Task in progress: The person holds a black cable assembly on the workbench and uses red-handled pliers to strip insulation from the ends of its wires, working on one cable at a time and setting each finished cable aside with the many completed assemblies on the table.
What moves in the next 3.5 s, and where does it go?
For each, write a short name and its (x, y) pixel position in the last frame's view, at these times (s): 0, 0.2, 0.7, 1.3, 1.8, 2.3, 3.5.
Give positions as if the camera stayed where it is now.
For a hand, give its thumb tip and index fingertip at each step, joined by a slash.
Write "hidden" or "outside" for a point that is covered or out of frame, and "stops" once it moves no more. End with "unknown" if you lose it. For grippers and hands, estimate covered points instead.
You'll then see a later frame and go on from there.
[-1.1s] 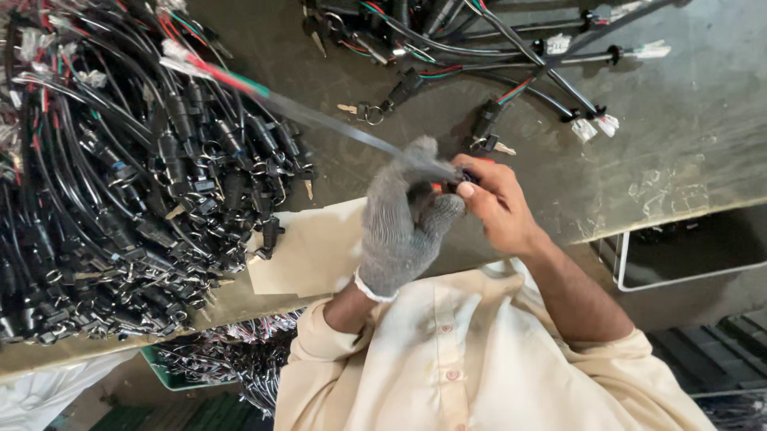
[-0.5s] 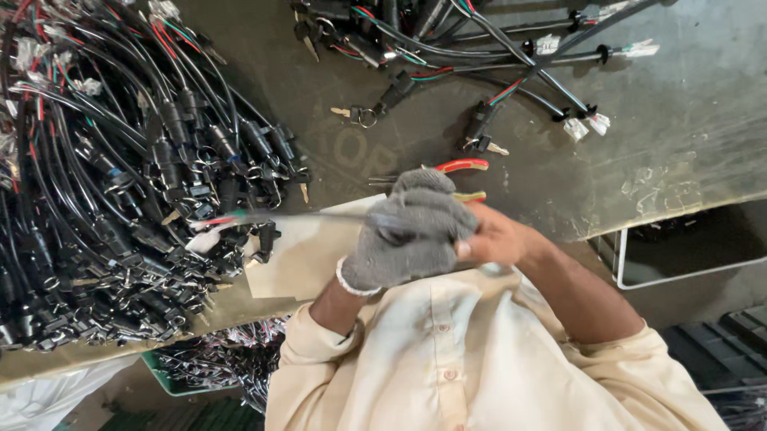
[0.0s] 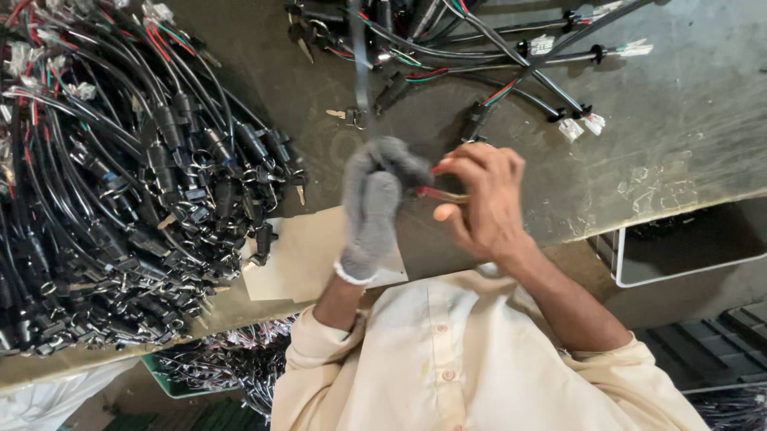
black cable assembly with key switch: (366, 110) (417, 139) (463, 141) (474, 158) (467, 151) (466, 149) (483, 203)
red-handled pliers: (431, 189) (431, 189) (501, 201) (446, 213) (444, 217) (448, 217) (455, 222)
left hand: (399, 182)/(408, 152) (401, 190)/(406, 169) (442, 240)/(433, 185) (440, 248)/(424, 170) (438, 228)/(411, 175) (432, 226)/(414, 167) (441, 246)/(438, 180)
right hand: (434, 205)/(451, 165) (428, 210)/(441, 166) (470, 216)/(465, 177) (441, 207)/(456, 185) (454, 214)/(461, 192) (438, 218)/(454, 197) (452, 220)/(458, 196)

